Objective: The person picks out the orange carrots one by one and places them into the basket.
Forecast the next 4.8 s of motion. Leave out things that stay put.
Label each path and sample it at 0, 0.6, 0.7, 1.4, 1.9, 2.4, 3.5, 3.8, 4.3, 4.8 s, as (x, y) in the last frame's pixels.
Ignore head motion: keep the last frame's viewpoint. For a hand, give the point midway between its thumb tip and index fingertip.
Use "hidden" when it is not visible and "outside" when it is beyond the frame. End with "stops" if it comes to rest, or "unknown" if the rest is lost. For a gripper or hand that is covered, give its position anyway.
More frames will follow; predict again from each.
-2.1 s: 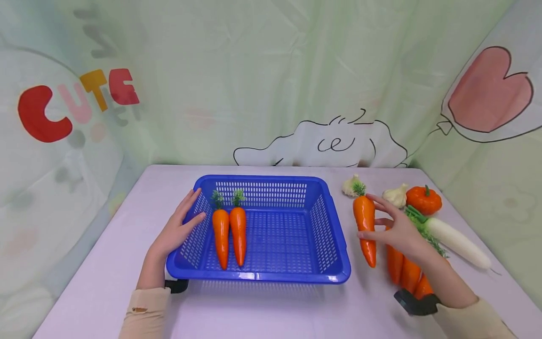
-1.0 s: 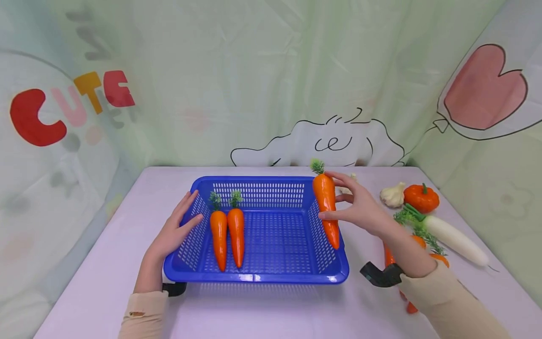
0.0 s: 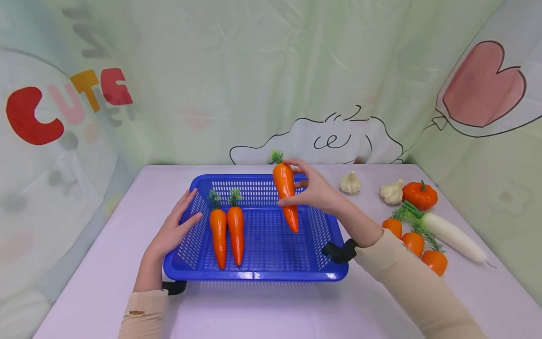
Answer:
orange carrot: (286, 194) (268, 196) (267, 197) (256, 207) (252, 219) (251, 227) (251, 233) stops
right hand: (294, 181) (276, 186) (275, 186) (263, 198) (259, 209) (258, 218) (258, 210) (263, 203) (278, 192) (297, 189)

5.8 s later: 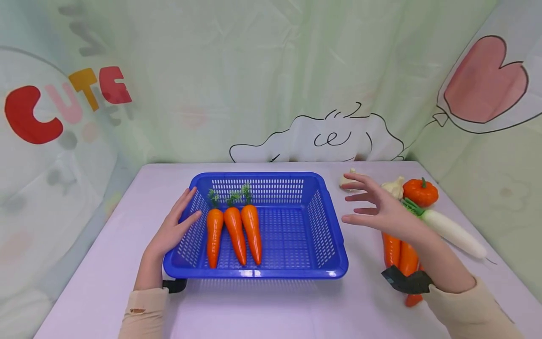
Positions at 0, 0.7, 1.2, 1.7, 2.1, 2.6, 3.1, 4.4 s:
orange carrot: (391, 248) (391, 248) (391, 248) (391, 248) (391, 248) (389, 244) (380, 239) (377, 229)
right hand: (354, 194) (385, 201) (397, 208) (403, 215) (402, 220) (399, 224) (388, 226) (383, 216)

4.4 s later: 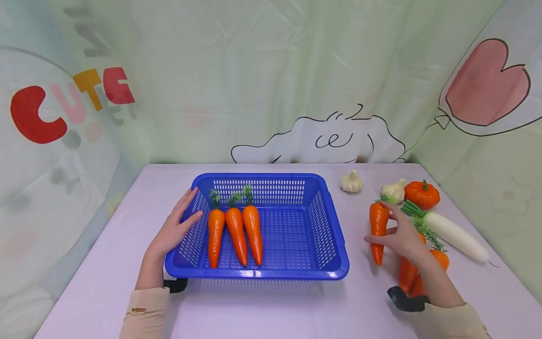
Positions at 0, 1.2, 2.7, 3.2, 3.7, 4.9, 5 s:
orange carrot: (379, 231) (347, 202) (277, 198) (271, 214) (268, 225) (267, 234) (267, 234)
right hand: (385, 217) (355, 188) (283, 189) (276, 206) (273, 217) (277, 206) (279, 204)

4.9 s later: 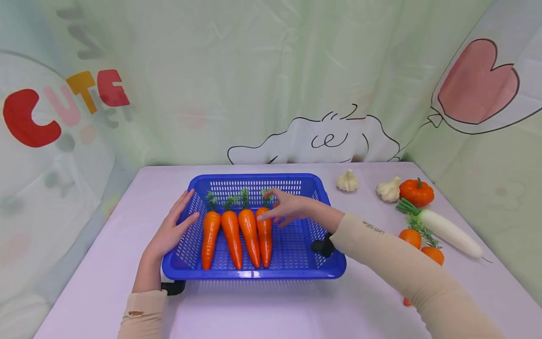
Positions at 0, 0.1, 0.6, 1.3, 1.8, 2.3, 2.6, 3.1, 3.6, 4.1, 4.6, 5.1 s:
orange carrot: (433, 256) (433, 256) (433, 256) (433, 256) (433, 256) (433, 256) (433, 256) (433, 256) (433, 256) (433, 256) (421, 269) (420, 268)
right hand: (274, 206) (276, 205) (289, 197) (326, 196) (367, 195) (399, 207) (416, 217) (437, 229) (443, 240) (443, 245) (437, 253) (439, 257)

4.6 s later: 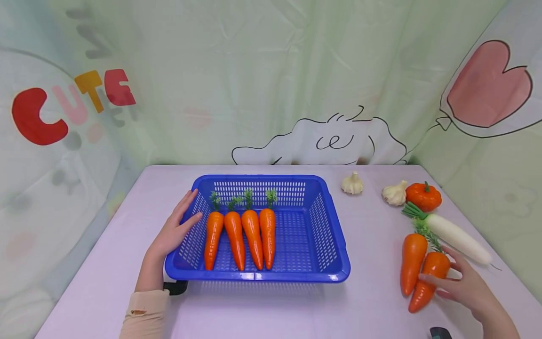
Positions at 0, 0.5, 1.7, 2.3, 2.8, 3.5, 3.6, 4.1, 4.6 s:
orange carrot: (429, 280) (428, 277) (420, 247) (381, 222) (345, 208) (294, 204) (288, 205) (260, 208) (250, 218)
right hand: (445, 259) (446, 263) (434, 230) (391, 203) (355, 190) (303, 187) (295, 187) (269, 192) (257, 203)

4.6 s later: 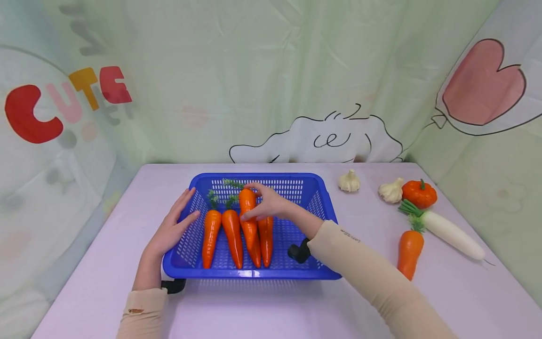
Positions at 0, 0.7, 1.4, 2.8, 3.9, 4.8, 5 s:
orange carrot: (248, 217) (238, 224) stops
right hand: (255, 202) (244, 210) (245, 204) (286, 196) (361, 200) (419, 212) (421, 218)

